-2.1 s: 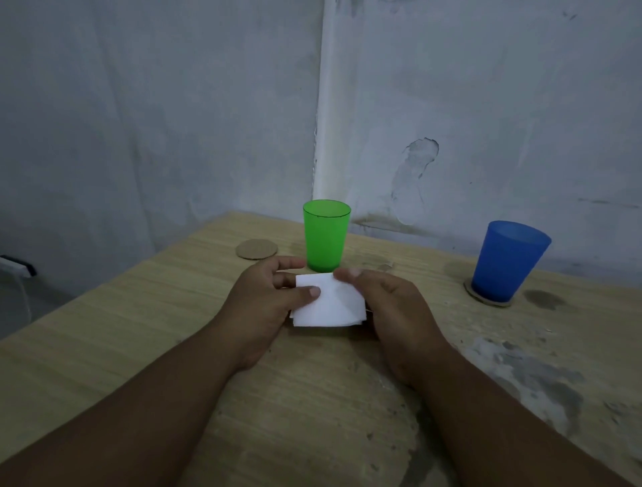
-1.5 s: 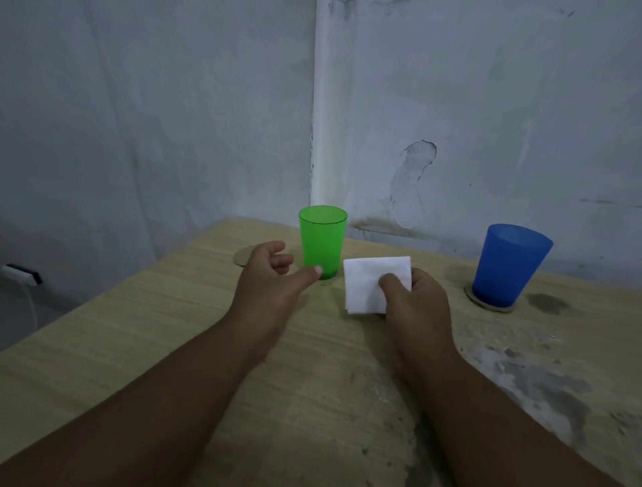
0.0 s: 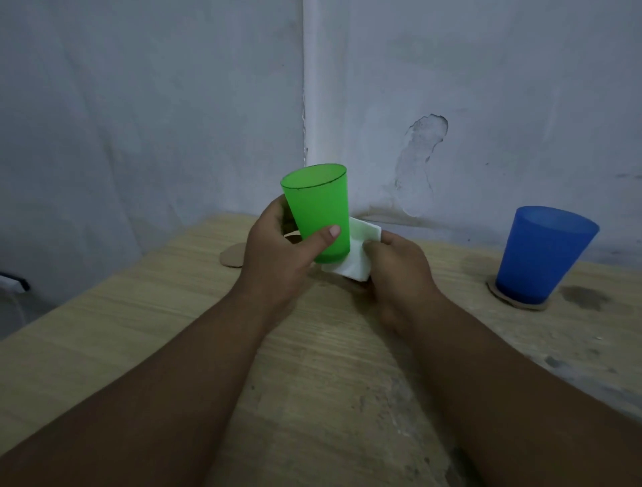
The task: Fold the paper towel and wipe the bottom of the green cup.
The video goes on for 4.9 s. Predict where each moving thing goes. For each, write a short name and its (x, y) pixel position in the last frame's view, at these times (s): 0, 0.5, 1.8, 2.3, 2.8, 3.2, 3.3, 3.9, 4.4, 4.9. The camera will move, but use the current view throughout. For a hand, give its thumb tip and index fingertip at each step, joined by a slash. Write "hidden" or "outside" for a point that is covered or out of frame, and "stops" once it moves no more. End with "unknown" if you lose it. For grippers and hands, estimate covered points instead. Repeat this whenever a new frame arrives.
white paper towel: (356, 251) (357, 255) (341, 262) (366, 251) (356, 260) (343, 258) (347, 260) (342, 261) (328, 281) (346, 262)
green plastic cup: (320, 212) (324, 214) (327, 201) (320, 202) (325, 206) (312, 202) (309, 201) (313, 202) (315, 196) (326, 199)
left hand: (335, 230)/(314, 201) (345, 230)/(316, 204) (345, 218)/(324, 196) (336, 223)/(317, 197) (344, 228)/(320, 199) (333, 220)/(304, 195) (331, 218)/(299, 194) (336, 218)/(307, 197) (332, 211)/(311, 199) (340, 210)/(326, 201)
right hand: (368, 254)/(349, 236) (348, 256)/(340, 236) (339, 257)/(322, 246) (367, 258)/(347, 248) (349, 244)/(340, 234) (352, 265)/(338, 242) (359, 262)/(346, 244) (344, 248)/(338, 241) (336, 261)/(329, 258) (343, 241)/(338, 235)

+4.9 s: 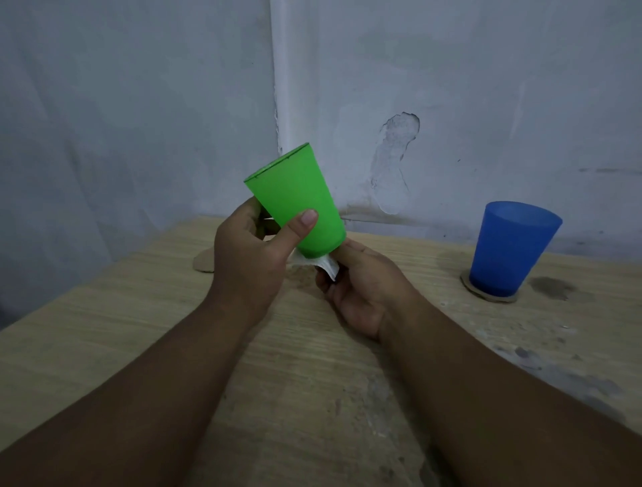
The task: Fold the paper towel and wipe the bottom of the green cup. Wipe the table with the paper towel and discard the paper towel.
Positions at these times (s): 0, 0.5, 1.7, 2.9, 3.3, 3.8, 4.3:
white paper towel: (321, 263) (327, 271) (216, 318) (305, 242) (297, 253) (276, 259) (268, 259)
green plastic cup: (298, 200) (306, 201) (137, 264) (144, 270) stops
left hand: (310, 211)/(298, 202) (320, 222)/(304, 200) (166, 284)/(137, 250) (259, 308)/(258, 286) (258, 306)/(255, 277) (271, 313)/(257, 270) (272, 311)/(255, 268)
right hand: (317, 241)/(312, 236) (312, 269)/(299, 255) (231, 306)/(205, 306) (315, 237)/(312, 242) (304, 246)/(305, 255) (291, 258)/(291, 267) (282, 260)/(274, 262)

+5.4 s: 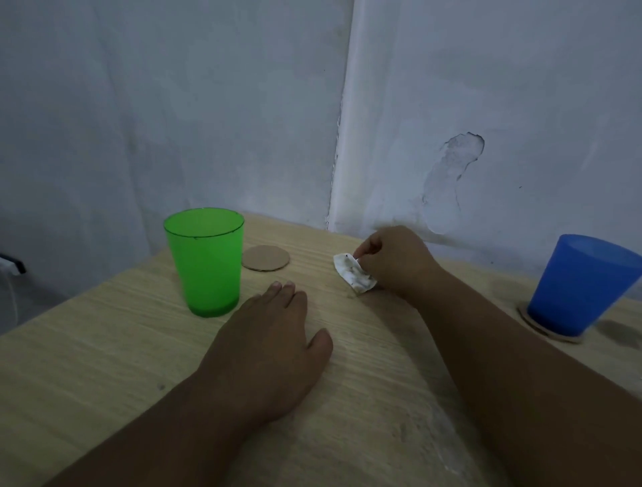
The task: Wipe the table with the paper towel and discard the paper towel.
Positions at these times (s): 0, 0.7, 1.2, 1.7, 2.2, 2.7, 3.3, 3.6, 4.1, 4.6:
white paper towel: (354, 273) (349, 273) (346, 277) (344, 270) (321, 286) (331, 259) (354, 247) (333, 255) (355, 246) (318, 253)
right hand: (365, 258)/(353, 262) (351, 267)/(352, 275) (359, 270)/(369, 288) (356, 267)/(359, 283) (338, 288)/(325, 291) (348, 266)/(334, 262) (367, 252)/(356, 248) (350, 262)/(344, 262) (366, 254)/(353, 248) (336, 255)/(322, 259)

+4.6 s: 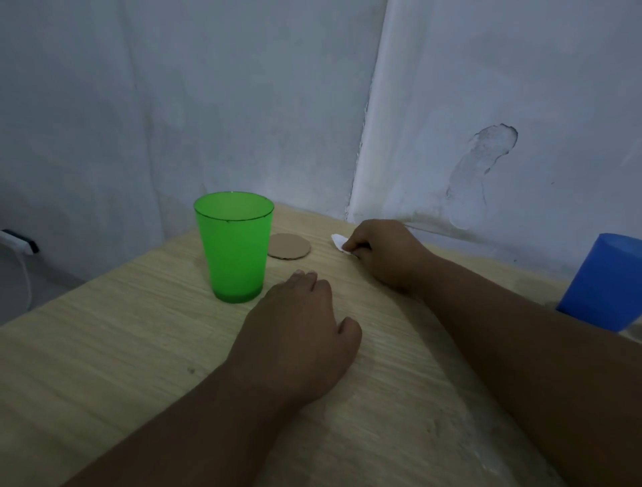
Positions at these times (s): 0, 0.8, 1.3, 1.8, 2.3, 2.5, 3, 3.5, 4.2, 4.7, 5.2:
white paper towel: (340, 243) (354, 270) (365, 251) (357, 280) (351, 252) (339, 267) (349, 284) (346, 247) (339, 273) (326, 266) (354, 276)
left hand: (350, 308)/(328, 271) (351, 308)/(328, 270) (352, 307)/(327, 268) (352, 309)/(327, 276) (352, 307)/(327, 272) (350, 308)/(328, 276) (349, 308)/(326, 270) (350, 306)/(328, 270) (349, 307)/(327, 278) (347, 309)/(326, 308) (349, 307)/(325, 278)
right hand: (359, 246)/(344, 249) (374, 272)/(357, 272) (385, 257)/(367, 256) (374, 280)/(360, 284) (367, 258)/(358, 260) (358, 270)/(341, 271) (369, 288)/(351, 288) (366, 249)/(350, 250) (356, 276)/(343, 279) (344, 269)/(329, 270) (369, 279)/(354, 279)

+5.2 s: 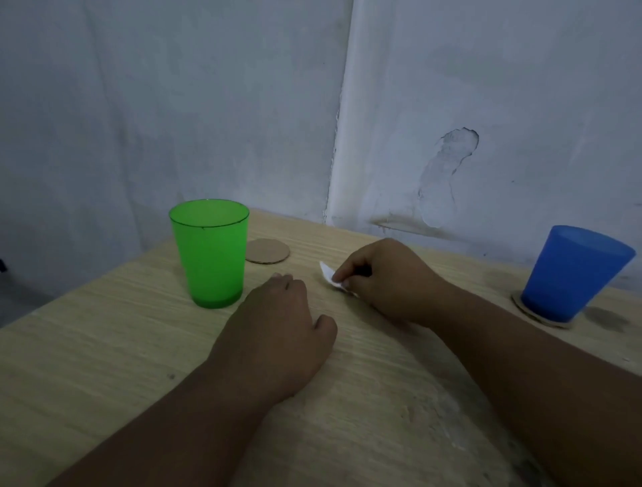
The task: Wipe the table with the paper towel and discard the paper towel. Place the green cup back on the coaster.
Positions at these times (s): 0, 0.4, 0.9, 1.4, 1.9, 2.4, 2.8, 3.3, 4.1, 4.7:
white paper towel: (332, 276) (333, 253) (312, 264) (370, 297) (618, 392) hidden hidden hidden hidden hidden
left hand: (327, 306)/(303, 280) (325, 305)/(304, 278) (326, 306)/(304, 282) (326, 295)/(336, 280) outside unknown
right hand: (346, 279)/(332, 279) (351, 257)/(336, 255) (335, 268)/(315, 270) (374, 299)/(363, 295) (586, 375)/(561, 359) unknown

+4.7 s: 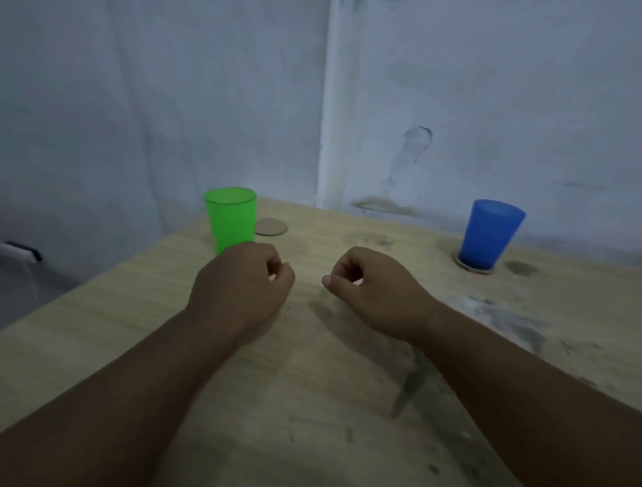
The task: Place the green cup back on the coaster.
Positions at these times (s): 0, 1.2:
green plastic cup: (232, 219) (272, 192)
left hand: (287, 263)/(277, 279) (233, 264)/(202, 241)
right hand: (322, 275)/(335, 280) (255, 210)/(279, 197)

